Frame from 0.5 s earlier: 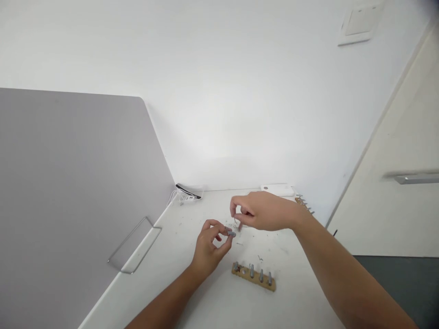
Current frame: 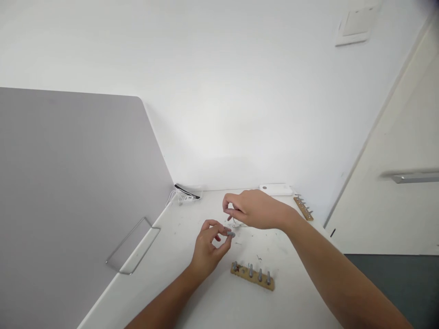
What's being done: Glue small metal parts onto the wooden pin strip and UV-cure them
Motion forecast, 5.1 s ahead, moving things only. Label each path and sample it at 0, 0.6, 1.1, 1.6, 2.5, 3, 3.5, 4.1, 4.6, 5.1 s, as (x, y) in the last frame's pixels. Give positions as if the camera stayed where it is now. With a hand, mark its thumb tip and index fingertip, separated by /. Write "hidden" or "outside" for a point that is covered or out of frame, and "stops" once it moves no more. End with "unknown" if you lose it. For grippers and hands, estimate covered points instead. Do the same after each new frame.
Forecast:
pink pen-shaped tool: (231, 217) (226, 221) (227, 235) (237, 235) (244, 231) (229, 224) (236, 239) (234, 238) (231, 219) (222, 218)
right hand: (230, 212)/(230, 214) (226, 214)/(225, 216) (225, 226)/(225, 229) (233, 229)/(235, 232) (242, 226)/(240, 228) (228, 215)/(228, 220) (229, 229)/(231, 235) (229, 228)/(231, 232) (231, 214)/(230, 218) (223, 212)/(222, 216)

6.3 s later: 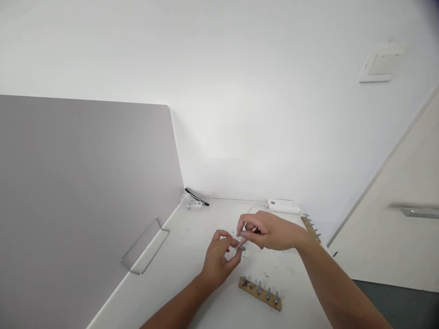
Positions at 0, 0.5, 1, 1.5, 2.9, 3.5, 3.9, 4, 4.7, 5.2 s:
pink pen-shaped tool: (244, 242) (250, 248) (244, 237) (246, 238) (228, 226) (231, 229) stops
grey nail tip on small metal holder: (240, 249) (240, 248) (245, 253) (244, 252) (243, 253) (238, 244) (229, 233) (225, 233) (227, 236) (227, 236)
left hand: (237, 251)/(240, 251) (236, 251)/(240, 250) (241, 256)/(245, 255) (241, 255)/(243, 256) (240, 255)/(242, 257) (235, 248)/(236, 249) (227, 236)/(228, 237) (224, 234)/(226, 234) (226, 239)/(227, 240) (226, 238)/(227, 239)
right hand: (243, 234)/(242, 237) (245, 238)/(244, 242) (245, 228)/(244, 232) (247, 230)/(245, 234) (236, 231)/(231, 229) (238, 234)/(232, 222) (242, 241)/(236, 229) (242, 241)/(236, 230) (260, 219)/(259, 211) (260, 219)/(261, 215)

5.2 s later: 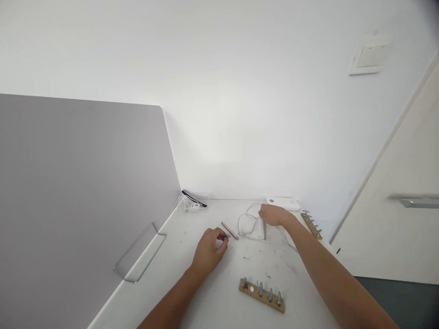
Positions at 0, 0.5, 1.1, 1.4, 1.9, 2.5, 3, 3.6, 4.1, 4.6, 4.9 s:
grey nail tip on small metal holder: (226, 237) (226, 236) (227, 237) (237, 250) (250, 281) (252, 285) (253, 287) (253, 285) (252, 283) (252, 282) (253, 280)
small white corded UV lamp: (261, 227) (262, 228) (260, 196) (259, 198) (255, 201) (254, 202) (252, 205) (251, 208) stops
left hand: (225, 239)/(226, 240) (224, 238)/(225, 238) (226, 240)/(226, 239) (237, 256)/(235, 257) (251, 288)/(251, 285) (253, 294)/(253, 290) (254, 294)/(256, 291) (250, 292)/(251, 287) (254, 303)/(249, 286) stops
right hand: (260, 218)/(260, 214) (260, 213)/(263, 209) (258, 192)/(260, 192) (256, 197)/(259, 199) (253, 200)/(255, 199) (253, 201)/(254, 199) (250, 205)/(251, 201) (252, 209)/(250, 207) stops

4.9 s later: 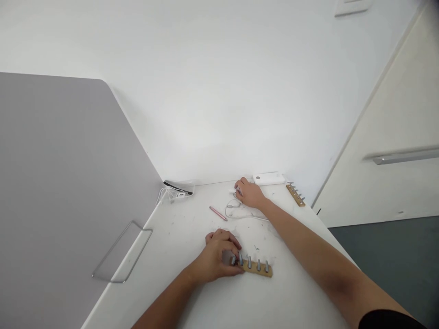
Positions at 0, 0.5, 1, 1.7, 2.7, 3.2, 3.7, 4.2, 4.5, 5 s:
left hand: (243, 277)/(238, 266) (243, 275)/(238, 265) (241, 279)/(241, 248) (250, 279)/(249, 259) (242, 271)/(245, 258) (243, 272)/(245, 256) (241, 268)/(244, 258) (241, 269)/(243, 257) (240, 269)/(241, 261) (241, 270)/(241, 262)
right hand: (237, 191)/(237, 188) (238, 191)/(237, 188) (238, 191)/(237, 188) (238, 191)/(237, 188) (237, 192)/(237, 189) (238, 190)/(237, 187) (237, 180)/(235, 176) (248, 192)/(245, 185) (283, 216)/(273, 200) (268, 262)/(256, 244)

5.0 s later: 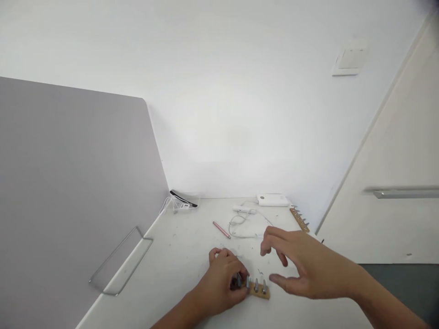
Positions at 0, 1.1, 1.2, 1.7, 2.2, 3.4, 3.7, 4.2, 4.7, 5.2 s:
grey nail tip on small metal holder: (248, 282) (246, 281) (247, 281) (246, 281) (246, 281) (249, 277) (240, 257) (234, 245) (230, 241) (216, 231)
left hand: (245, 293)/(246, 283) (242, 290)/(246, 282) (242, 290)/(246, 282) (242, 291)/(245, 282) (242, 290)/(245, 281) (245, 279)/(251, 274) (238, 257)/(243, 254) (234, 247)/(232, 245) (230, 243)/(228, 241) (218, 235)/(217, 234)
right hand: (279, 281)/(267, 261) (278, 310)/(261, 272) (278, 310)/(261, 273) (276, 308)/(259, 274) (275, 304)/(261, 279) (272, 301)/(265, 281) (272, 302)/(264, 281) (270, 296)/(265, 278) (269, 301)/(265, 280) (248, 253)/(245, 248)

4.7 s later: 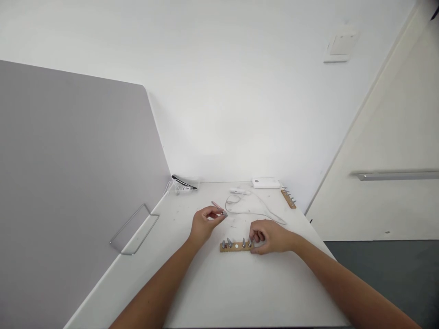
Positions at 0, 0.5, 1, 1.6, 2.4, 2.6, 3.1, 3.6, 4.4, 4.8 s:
pink pen-shaped tool: (218, 207) (218, 207) (214, 206) (220, 200) (241, 199) (239, 207) (238, 201) (236, 195) (242, 211) (231, 197)
grey nail tip on small metal holder: (225, 213) (212, 206) (203, 203) (209, 205) (216, 207) (221, 211) (228, 215) (229, 215) (230, 219) (230, 219)
left hand: (225, 214)/(223, 213) (214, 208)/(213, 209) (203, 205)/(204, 205) (209, 207)/(208, 208) (217, 210)/(216, 212) (223, 213)/(223, 216) (228, 218)/(228, 219) (228, 218)/(229, 217) (231, 222)/(229, 223) (231, 223)/(228, 223)
right hand: (255, 255)/(253, 242) (239, 220)/(237, 217) (213, 207)/(216, 206) (220, 200)/(222, 201) (247, 199)/(240, 205) (242, 204)/(237, 210) (234, 201)/(236, 206) (234, 192)/(237, 201) (235, 206)/(243, 217) (231, 194)/(235, 204)

